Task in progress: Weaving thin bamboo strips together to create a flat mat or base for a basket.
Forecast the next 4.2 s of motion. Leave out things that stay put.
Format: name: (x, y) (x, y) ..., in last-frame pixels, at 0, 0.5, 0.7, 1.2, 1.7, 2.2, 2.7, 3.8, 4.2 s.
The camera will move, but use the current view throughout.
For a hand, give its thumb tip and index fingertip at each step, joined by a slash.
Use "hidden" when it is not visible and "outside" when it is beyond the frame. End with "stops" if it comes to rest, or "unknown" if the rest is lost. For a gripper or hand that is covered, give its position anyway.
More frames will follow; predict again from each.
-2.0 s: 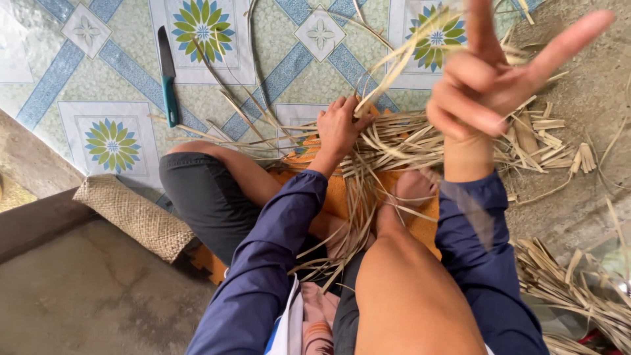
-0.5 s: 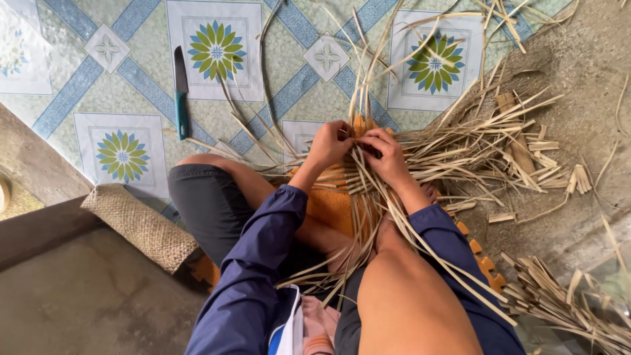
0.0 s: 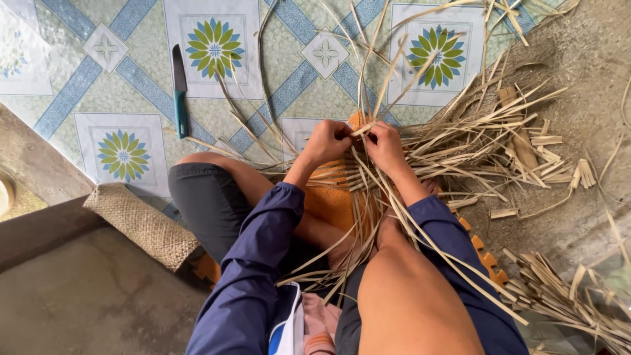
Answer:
left hand: (352, 141)/(353, 138) (349, 139)/(352, 128) (352, 138)/(352, 124) (353, 140)/(353, 124) (348, 142)/(348, 137) (345, 143)/(352, 140) (346, 144)/(353, 140) (345, 139)/(346, 133) (360, 92)/(367, 87)
right hand: (362, 136)/(359, 131) (356, 139)/(357, 134) (353, 144)/(357, 133) (360, 136)/(361, 131) (355, 147)/(359, 143) (360, 140)/(361, 135) (349, 146)/(353, 139) (350, 148)/(356, 143) (343, 154)/(350, 141)

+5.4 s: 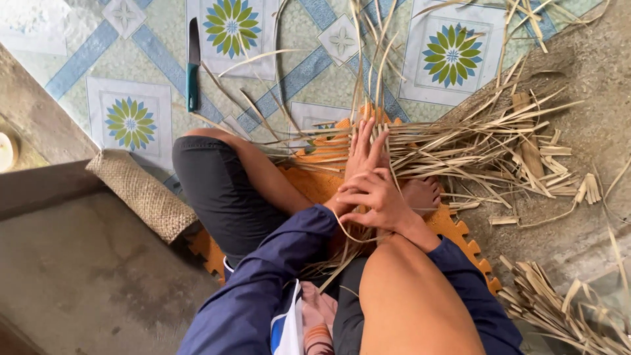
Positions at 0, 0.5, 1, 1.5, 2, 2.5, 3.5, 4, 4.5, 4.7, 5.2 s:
long thin bamboo strip: (278, 67) (278, 67) (278, 67) (278, 67) (278, 67) (278, 67) (278, 67) (278, 67) (188, 23) (374, 156) (446, 106)
left hand: (388, 155)/(388, 128) (337, 157)/(339, 138) (338, 193)/(342, 167) (339, 187)/(340, 155) (348, 168)/(348, 148) (336, 132)/(331, 127) (353, 120)/(352, 115) (305, 95)/(289, 81) (199, 34)/(198, 25) (363, 158)/(355, 138) (273, 119)/(263, 115)
right hand: (339, 221)/(336, 199) (370, 188)/(371, 185) (355, 171)/(354, 168) (354, 172)/(354, 166) (351, 171)/(356, 166) (352, 135)/(350, 127) (361, 122)/(361, 118) (569, 164)/(588, 166) (527, 155)/(538, 150) (396, 161)/(394, 147) (581, 115)/(579, 112)

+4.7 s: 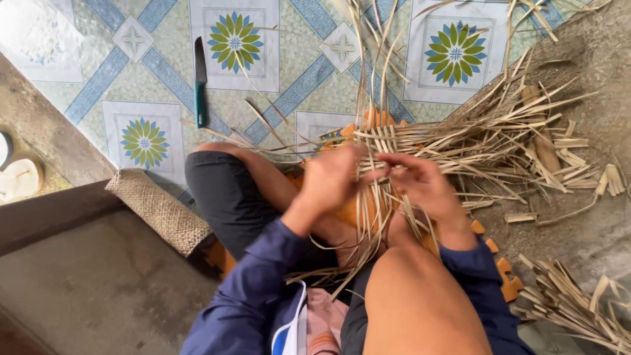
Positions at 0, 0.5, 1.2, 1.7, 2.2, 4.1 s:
long thin bamboo strip: (370, 163) (441, 108) (353, 142) (388, 190) (400, 160) (464, 155)
left hand: (360, 165)/(351, 146) (269, 132)/(259, 129) (215, 87)/(227, 83) (208, 93)/(225, 85) (381, 165)/(391, 175) (306, 143)/(311, 136)
right hand: (394, 166)/(392, 153) (580, 109)/(578, 107) (576, 226)/(581, 222) (551, 203)/(561, 198) (413, 144)/(417, 141) unknown

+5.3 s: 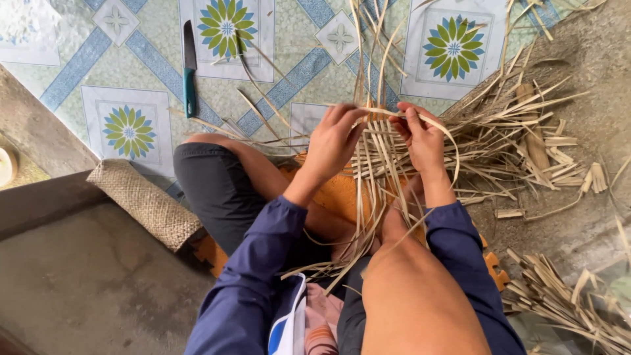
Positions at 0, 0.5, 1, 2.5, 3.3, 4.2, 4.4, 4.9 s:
long thin bamboo strip: (424, 117) (477, 165) (455, 102) (436, 115) hidden hidden hidden hidden
left hand: (364, 125)/(366, 115) (374, 112)/(373, 113) (361, 118)/(358, 117) stops
right hand: (412, 109)/(403, 103) (396, 116)/(395, 109) (478, 102)/(509, 112) (368, 117)/(369, 113) (371, 123)/(370, 119) (377, 134)/(376, 124) (373, 133)/(374, 123) (371, 114)/(374, 103)

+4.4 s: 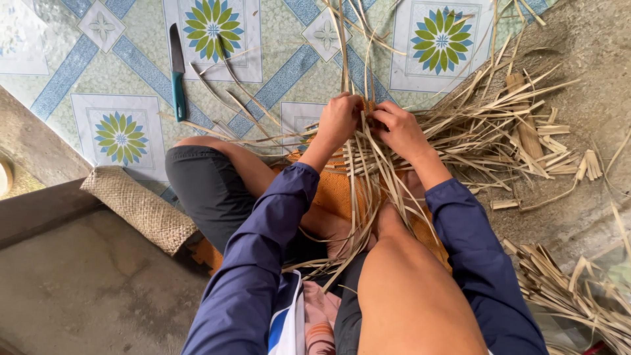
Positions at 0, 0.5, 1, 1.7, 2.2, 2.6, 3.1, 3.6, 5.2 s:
left hand: (358, 110)/(360, 110) (359, 114)/(358, 112) (360, 113)/(357, 110) (358, 110)/(358, 108) (363, 106)/(360, 108) (360, 110)/(359, 107) (356, 109)/(357, 107) (357, 109)/(359, 107) (377, 115)/(348, 72)
right hand: (370, 128)/(370, 118) (367, 108)/(370, 97) (381, 117)/(379, 121) (379, 119)/(375, 114) (368, 98)/(372, 89) (383, 117)/(380, 114) (388, 121)/(381, 114) (384, 115)/(379, 112) unknown

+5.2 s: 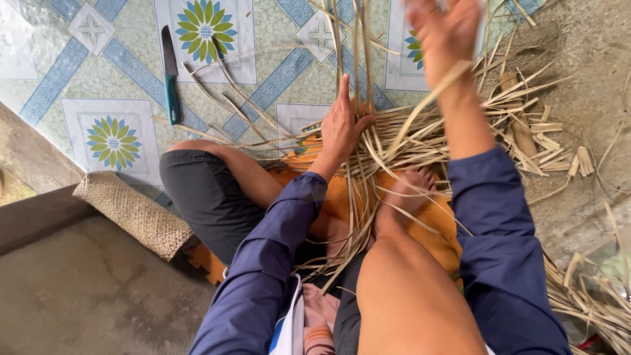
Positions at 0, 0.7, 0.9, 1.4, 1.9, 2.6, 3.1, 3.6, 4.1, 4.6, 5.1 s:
left hand: (373, 118)/(343, 75) (350, 126)/(335, 107) (344, 134)/(332, 117) (333, 127)/(333, 115) (335, 129)/(331, 129) (353, 127)/(352, 121) (352, 127)/(353, 128) (350, 129)/(352, 129) (347, 127)/(348, 123) (344, 127)/(342, 127) (346, 125)/(343, 125)

